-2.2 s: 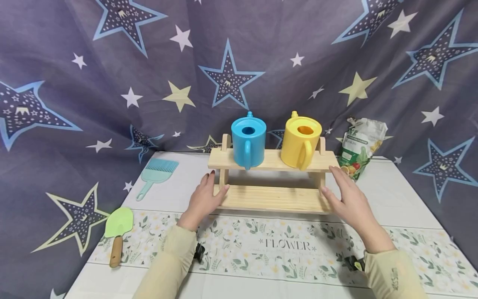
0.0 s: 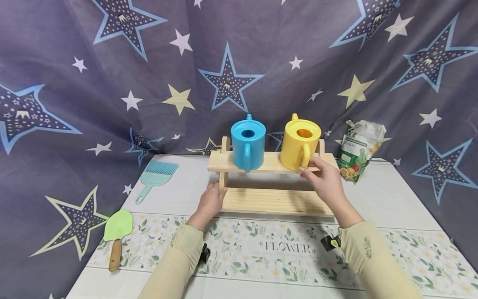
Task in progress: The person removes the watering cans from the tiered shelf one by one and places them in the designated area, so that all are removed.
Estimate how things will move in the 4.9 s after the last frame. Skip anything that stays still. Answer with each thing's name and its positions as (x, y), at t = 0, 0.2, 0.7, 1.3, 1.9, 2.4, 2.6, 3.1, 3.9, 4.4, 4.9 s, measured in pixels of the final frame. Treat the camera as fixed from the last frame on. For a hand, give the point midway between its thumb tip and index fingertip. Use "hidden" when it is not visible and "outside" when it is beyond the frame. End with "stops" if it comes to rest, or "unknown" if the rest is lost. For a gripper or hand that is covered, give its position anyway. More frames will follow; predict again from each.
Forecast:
yellow watering can: (300, 145) (300, 145) (301, 146) (305, 146) (313, 147) (325, 149) (329, 151) (343, 152) (361, 157) (371, 159) (377, 163)
right hand: (295, 166) (295, 166) (299, 163) (304, 165) (314, 167) (326, 171) (331, 173) (345, 175) (362, 181) (373, 183) (379, 186)

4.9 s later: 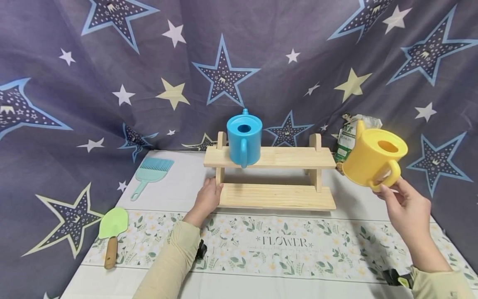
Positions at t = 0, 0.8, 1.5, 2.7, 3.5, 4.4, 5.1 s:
yellow watering can: (373, 158) (372, 164) (367, 169) (361, 177) (358, 181) (356, 183) (355, 185)
right hand: (375, 180) (374, 186) (370, 190) (364, 197) (362, 200) (358, 202) (357, 202)

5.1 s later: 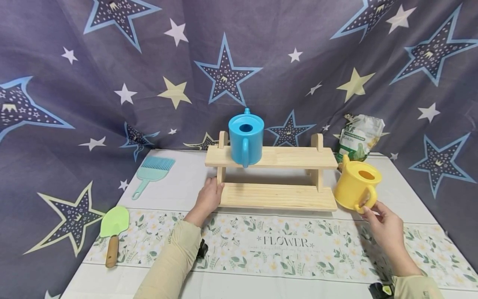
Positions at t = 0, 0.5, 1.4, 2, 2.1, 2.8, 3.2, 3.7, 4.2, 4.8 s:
right hand: (359, 202) (357, 204) (358, 207) (370, 195) (368, 192) (341, 183) (328, 178) (310, 173) (293, 168) (277, 165)

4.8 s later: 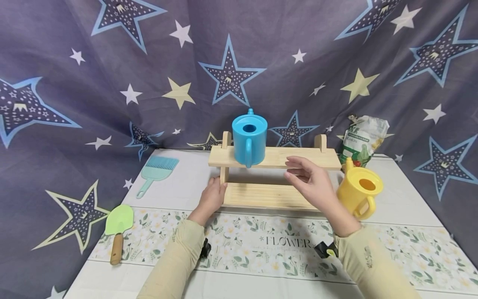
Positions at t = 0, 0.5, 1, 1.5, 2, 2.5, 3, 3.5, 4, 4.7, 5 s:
blue watering can: (249, 140) (249, 140) (249, 140) (249, 140) (250, 140) (250, 140) (250, 141) (252, 142) (254, 142) (262, 143) (271, 143)
right hand: (280, 166) (267, 164) (256, 163) (248, 161) (243, 161) (240, 161) (241, 162) (248, 161) (255, 159) (265, 161) (273, 162)

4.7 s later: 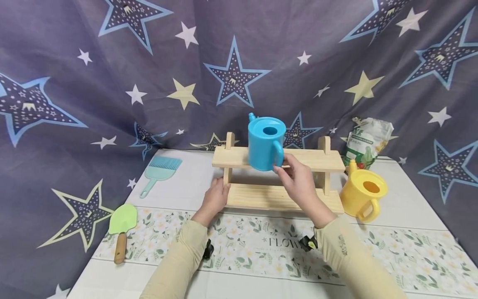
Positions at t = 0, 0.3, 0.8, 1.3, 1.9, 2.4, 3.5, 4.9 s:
blue watering can: (266, 144) (274, 144) (288, 146) (300, 147) (312, 148) (323, 149) (353, 155) (390, 159)
right hand: (269, 162) (277, 163) (291, 165) (302, 167) (315, 169) (326, 170) (356, 177) (391, 182)

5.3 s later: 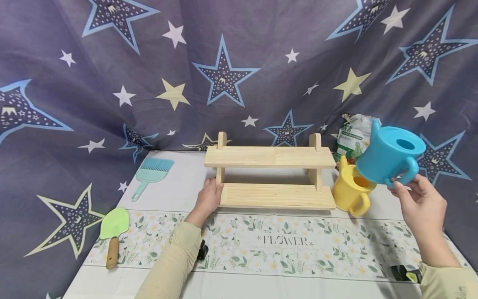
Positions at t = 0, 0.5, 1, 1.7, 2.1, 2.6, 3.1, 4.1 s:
blue watering can: (390, 155) (404, 159) (410, 164) (406, 172) (404, 177) (396, 185) (391, 191) (391, 193)
right hand: (390, 179) (407, 181) (412, 184) (407, 193) (403, 198) (395, 205) (391, 211) (392, 215)

